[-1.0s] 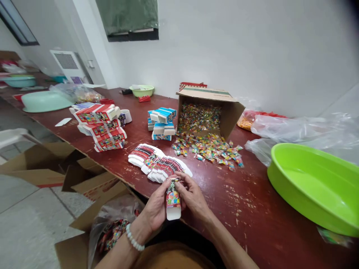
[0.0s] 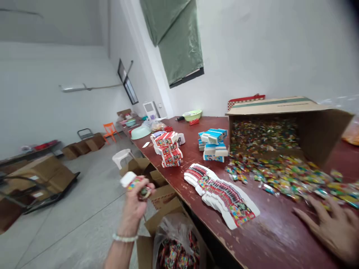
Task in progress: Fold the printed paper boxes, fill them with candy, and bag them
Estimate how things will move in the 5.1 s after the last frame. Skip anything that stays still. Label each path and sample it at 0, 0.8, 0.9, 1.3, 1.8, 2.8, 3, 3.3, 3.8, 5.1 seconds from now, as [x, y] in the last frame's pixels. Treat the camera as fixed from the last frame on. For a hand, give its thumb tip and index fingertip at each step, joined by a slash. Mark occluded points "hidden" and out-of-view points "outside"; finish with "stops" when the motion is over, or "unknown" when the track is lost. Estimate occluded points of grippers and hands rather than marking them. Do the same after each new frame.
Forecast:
small red printed candy box: [137, 186] [143, 199] [192, 215] [224, 231] [218, 238] [197, 223] [200, 226] [207, 232] [209, 232] hidden
left hand: [150, 182]/[146, 181] [159, 201]/[153, 199] [202, 219]/[195, 213] [247, 253]/[238, 238] [222, 221]/[230, 234] [196, 204]/[199, 207] [199, 206]/[206, 214] [200, 202]/[217, 208] [204, 205]/[222, 213] [181, 208]/[182, 203]

